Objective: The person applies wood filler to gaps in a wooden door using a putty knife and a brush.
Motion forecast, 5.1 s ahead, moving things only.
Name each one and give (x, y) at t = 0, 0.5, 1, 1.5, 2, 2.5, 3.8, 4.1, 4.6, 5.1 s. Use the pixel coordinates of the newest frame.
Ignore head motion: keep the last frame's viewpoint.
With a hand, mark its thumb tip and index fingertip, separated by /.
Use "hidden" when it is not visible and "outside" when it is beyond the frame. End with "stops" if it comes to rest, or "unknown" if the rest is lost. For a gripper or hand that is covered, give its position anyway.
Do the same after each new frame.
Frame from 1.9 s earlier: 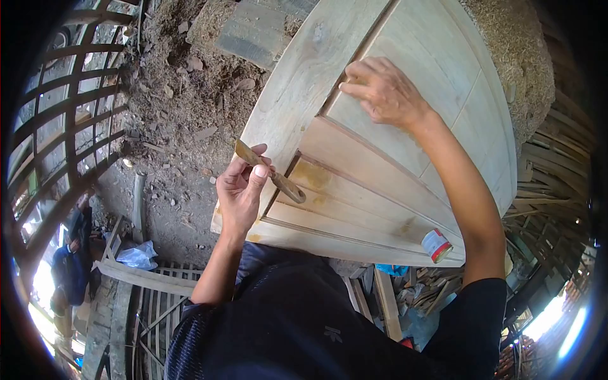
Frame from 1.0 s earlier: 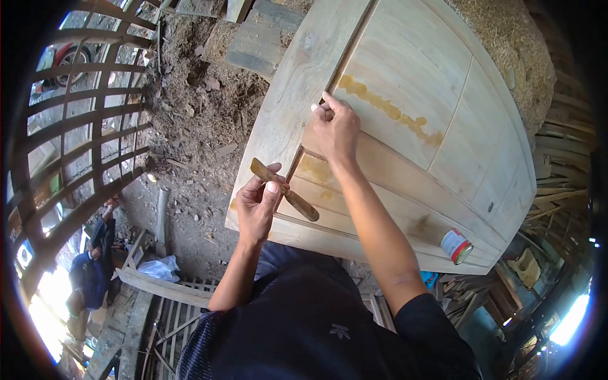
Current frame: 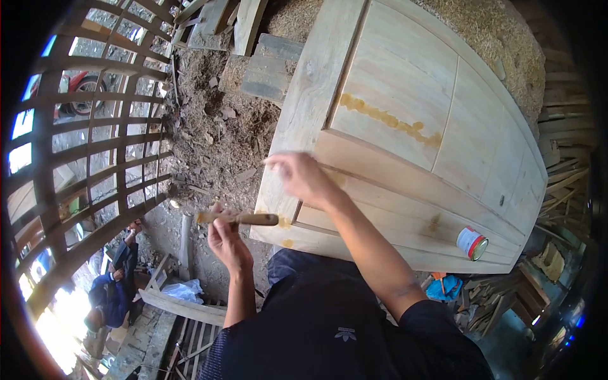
wooden-handled putty knife: (237, 218) (245, 225) (318, 201) (320, 196) (310, 186) (289, 184) (287, 177) (286, 173) stops
left hand: (215, 221)/(217, 205) (224, 228)/(224, 210) (316, 210)/(319, 197) (324, 203)/(325, 193) (310, 183)/(307, 172) (289, 180)/(284, 171) (284, 174)/(281, 164) (283, 171)/(281, 162) (279, 169)/(275, 161) (279, 169)/(276, 159)
right hand: (274, 169)/(271, 163) (320, 131)/(327, 118) (313, 218)/(312, 193) (308, 205)/(307, 187) (326, 159)/(326, 147) (326, 138)/(332, 125) (314, 149)/(331, 125) (313, 154)/(328, 130) (313, 139)/(336, 114) (313, 154)/(329, 133)

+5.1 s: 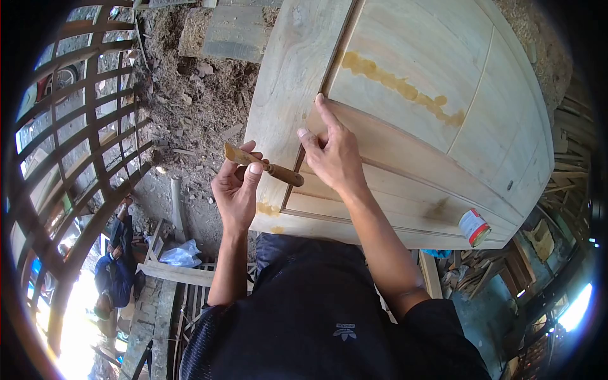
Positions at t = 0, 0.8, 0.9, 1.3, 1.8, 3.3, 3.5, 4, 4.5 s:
wooden-handled putty knife: (264, 164) (262, 164) (265, 164) (298, 186) (348, 223) (278, 182) (276, 178) (263, 172) (266, 170)
left hand: (257, 164)/(253, 147) (255, 162)/(250, 146) (257, 161)/(253, 146) (287, 184)/(287, 165) (353, 239)/(355, 224) (276, 177)/(271, 161) (274, 176)/(270, 160) (258, 169)/(254, 152) (261, 167)/(257, 153)
right hand: (304, 136)/(325, 104) (301, 130)/(324, 98) (305, 134)/(319, 107) (362, 180)/(363, 188) (354, 263)/(369, 231) (323, 114)/(330, 90) (328, 110)/(332, 88) (327, 111)/(329, 88) (312, 132)/(324, 100)

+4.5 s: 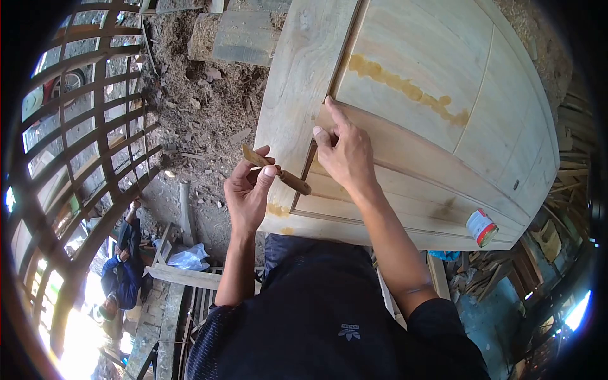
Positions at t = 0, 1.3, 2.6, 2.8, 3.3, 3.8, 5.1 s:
wooden-handled putty knife: (276, 170) (273, 168) (334, 255) (391, 277) (476, 288) (475, 293) (495, 251)
round metal can lid: (488, 236) (488, 236) (488, 236) (488, 236) (488, 236) (489, 239) (423, 267)
left hand: (272, 167)/(268, 153) (267, 166)/(265, 152) (329, 257)/(335, 241) (392, 288)/(397, 267) (450, 282)/(468, 258) (475, 248)/(494, 233) (436, 276)/(428, 249)
right hand: (321, 133)/(332, 102) (330, 123)/(333, 98) (356, 229)/(355, 234) (397, 280)/(386, 271) (472, 293)/(474, 285) (473, 295)/(476, 289) (498, 254)/(497, 251)

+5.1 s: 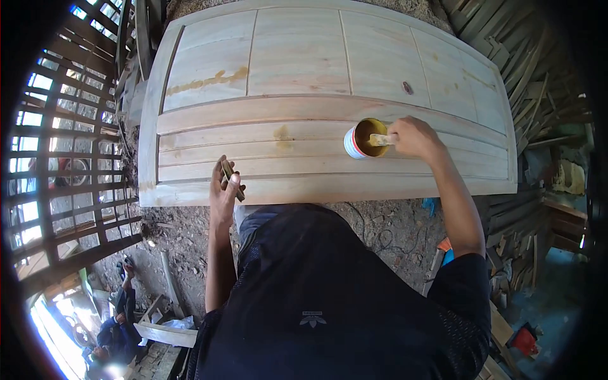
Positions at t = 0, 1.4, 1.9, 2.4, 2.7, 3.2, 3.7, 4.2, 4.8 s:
wooden-handled putty knife: (391, 140) (393, 160) (411, 161) (314, 149) (198, 173) (138, 159) (130, 158) (146, 149) (122, 163)
round metal can lid: (233, 180) (349, 141) (381, 142) (373, 136) stops
left hand: (236, 175)/(224, 158) (367, 170)/(348, 120) (384, 162)/(387, 128) (292, 148)/(308, 135) (188, 173)/(202, 158) (138, 162)/(140, 152) (131, 158)/(130, 148) (144, 150)/(149, 144) (116, 160)/(128, 157)
right hand: (398, 139)/(398, 139) (395, 160)/(388, 154) (417, 161)/(410, 156) (319, 142)/(317, 129) (197, 163)/(200, 150) (115, 171)/(117, 152) (111, 170)/(113, 153) (127, 143)/(129, 138) (145, 141)/(157, 138)

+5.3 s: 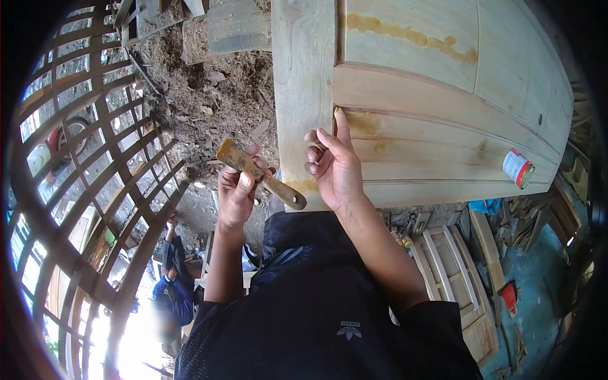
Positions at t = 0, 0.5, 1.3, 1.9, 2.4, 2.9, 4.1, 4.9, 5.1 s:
wooden-handled putty knife: (261, 175) (256, 171) (256, 168) (252, 162) (251, 160) (259, 162) (249, 168) stops
left hand: (246, 177)/(256, 152) (240, 172)/(251, 146) (238, 169)/(247, 142) (236, 164)/(246, 137) (232, 162)/(242, 136) (243, 161)/(253, 141) (233, 167)/(241, 144) (228, 167)/(236, 144) (229, 164)/(236, 143)
right hand: (323, 131)/(332, 110) (308, 135)/(336, 111) (326, 138)/(338, 117) (297, 138)/(340, 110) (314, 150)/(338, 119) (299, 143)/(324, 103) (322, 156)/(343, 115) (321, 144)/(349, 110) (316, 141)/(345, 111)

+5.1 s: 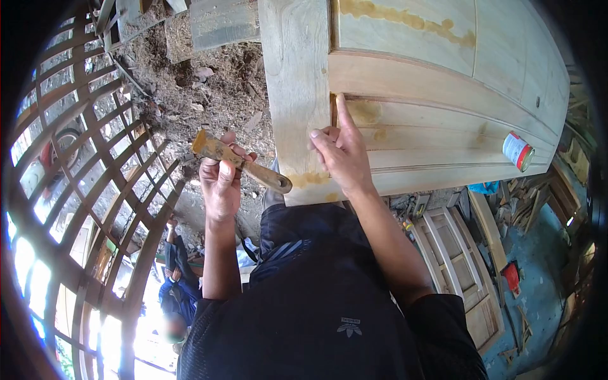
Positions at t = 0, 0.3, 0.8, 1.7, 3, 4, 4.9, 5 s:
wooden-handled putty knife: (242, 163) (246, 160) (305, 152) (295, 158) (273, 151) (271, 151) (261, 192) (288, 207)
left hand: (224, 165)/(229, 141) (230, 162)/(235, 138) (309, 168)/(315, 148) (298, 156)/(293, 139) (274, 150)/(270, 133) (271, 151)/(266, 132) (249, 195)/(260, 178) (281, 214)/(287, 192)
right hand: (314, 134)/(342, 99) (308, 141)/(340, 102) (310, 164)/(310, 133) (330, 133)/(333, 111) (320, 143)/(343, 104) (306, 138)/(334, 105) (409, 161)/(414, 137) (397, 177)/(400, 153)

